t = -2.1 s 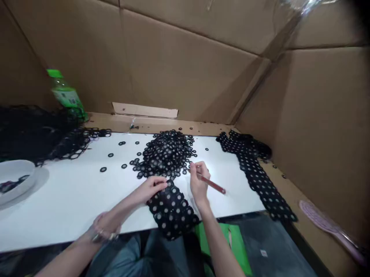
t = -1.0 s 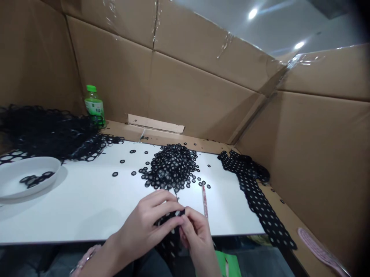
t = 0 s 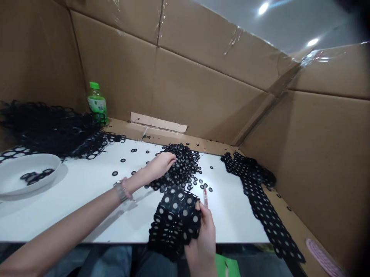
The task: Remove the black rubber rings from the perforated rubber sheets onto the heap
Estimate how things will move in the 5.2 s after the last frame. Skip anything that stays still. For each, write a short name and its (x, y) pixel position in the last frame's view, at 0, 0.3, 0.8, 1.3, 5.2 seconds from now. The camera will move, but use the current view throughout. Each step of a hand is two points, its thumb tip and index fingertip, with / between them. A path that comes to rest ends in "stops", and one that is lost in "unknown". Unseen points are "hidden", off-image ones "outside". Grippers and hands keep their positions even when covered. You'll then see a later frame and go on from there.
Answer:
black perforated rubber sheet: (175, 222) (175, 221) (185, 217) (212, 206) (211, 166)
left hand: (173, 160)/(173, 165) (180, 164)/(177, 169) (184, 198)/(184, 204) (175, 142)/(171, 151) (209, 135)/(204, 146)
right hand: (198, 203)/(191, 204) (200, 197)/(191, 200) (191, 202)/(194, 213) (235, 190)/(230, 195) (224, 140)/(225, 143)

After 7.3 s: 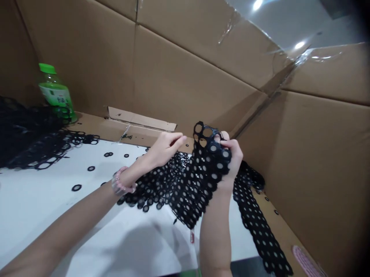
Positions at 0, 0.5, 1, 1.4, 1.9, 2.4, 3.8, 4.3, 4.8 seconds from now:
black perforated rubber sheet: (201, 177) (178, 182) (197, 171) (186, 177) (200, 156) (173, 177) (170, 217) (185, 220) hidden
left hand: (186, 141)/(175, 152) (195, 142)/(184, 155) (189, 138)/(180, 151) (192, 139)/(181, 152) (175, 156)/(171, 154) (200, 149)/(182, 159) (190, 175)/(185, 189) (204, 169)/(173, 176) (169, 131)/(164, 141)
right hand: (219, 139)/(227, 149) (202, 140)/(213, 151) (222, 140)/(228, 149) (215, 140)/(224, 150) (213, 133)/(223, 145) (202, 137)/(214, 154) (269, 173)/(210, 142) (201, 171)/(203, 179) unknown

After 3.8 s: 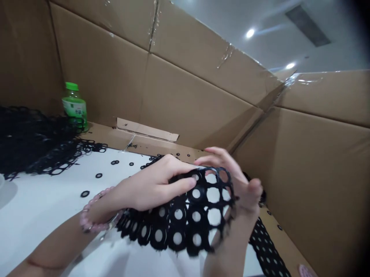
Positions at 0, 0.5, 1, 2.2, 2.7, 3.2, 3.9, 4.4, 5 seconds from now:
black perforated rubber sheet: (179, 217) (193, 218) hidden hidden (201, 172) (196, 169) (212, 163) (205, 159) (203, 160)
left hand: (196, 181)/(191, 193) (207, 176)/(182, 182) (174, 142)/(170, 151) (177, 146)/(170, 154) (184, 150)/(177, 157) (194, 160)/(189, 171) (178, 163)/(175, 166) (200, 169)/(186, 175) (195, 158)/(199, 168)
right hand: (257, 180)/(212, 154) (205, 178)/(206, 185) unknown

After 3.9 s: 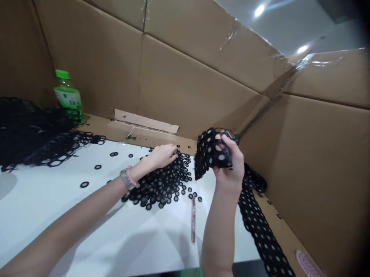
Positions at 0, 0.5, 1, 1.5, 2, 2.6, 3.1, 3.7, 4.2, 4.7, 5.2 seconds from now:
black perforated rubber sheet: (211, 152) (203, 148) (201, 149) (202, 155) (230, 184) (196, 171) (200, 183) (204, 173) (191, 176) (187, 172) (183, 168)
left hand: (177, 154)/(174, 157) (198, 159)/(183, 165) (192, 147)/(196, 158) (194, 145)/(192, 159) (149, 107)/(150, 118) (183, 144)/(175, 153) (192, 149)/(186, 160) (181, 154)/(174, 157) (194, 153)/(192, 160) (172, 153)/(168, 159) (194, 150)/(186, 161)
right hand: (223, 134)/(225, 138) (196, 144)/(210, 142) (205, 142)/(217, 141) (205, 145)/(222, 143) (253, 161)/(269, 152) (212, 150)/(218, 143) (213, 147)/(215, 142) (213, 145)/(219, 143) (194, 148)/(206, 144) unknown

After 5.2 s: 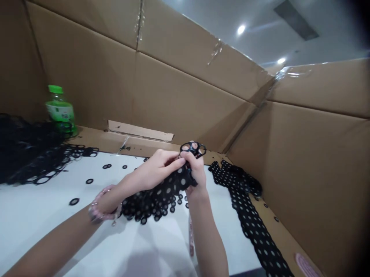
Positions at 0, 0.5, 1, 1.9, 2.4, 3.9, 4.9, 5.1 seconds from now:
black perforated rubber sheet: (176, 178) (197, 181) (185, 183) (193, 173) (223, 174) (213, 188) (186, 199) (199, 172)
left hand: (186, 160)/(180, 171) (187, 163)/(174, 175) (184, 163)/(187, 169) (184, 170)/(181, 172) (166, 170)/(161, 171) (180, 166)/(175, 170) (177, 153)/(169, 164) (168, 168)/(160, 172)
right hand: (182, 153)/(190, 154) (196, 153)/(199, 154) (190, 154)/(201, 153) (192, 159)/(206, 155) (235, 152)/(239, 155) (234, 158)/(225, 149) unknown

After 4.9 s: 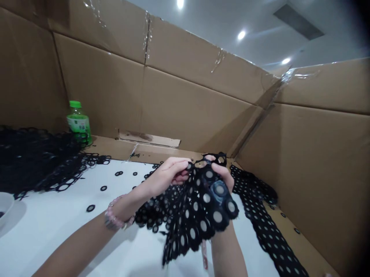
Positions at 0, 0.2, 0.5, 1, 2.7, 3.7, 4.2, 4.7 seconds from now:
black perforated rubber sheet: (199, 206) (210, 179) (208, 174) (211, 177) hidden (211, 167) (222, 169) (218, 195)
left hand: (188, 160)/(181, 171) (177, 174)/(169, 178) (183, 160)/(175, 171) (191, 164)/(181, 172) (183, 152)/(178, 165) (197, 176)/(184, 186) (181, 160)/(171, 174) (184, 168)/(180, 173)

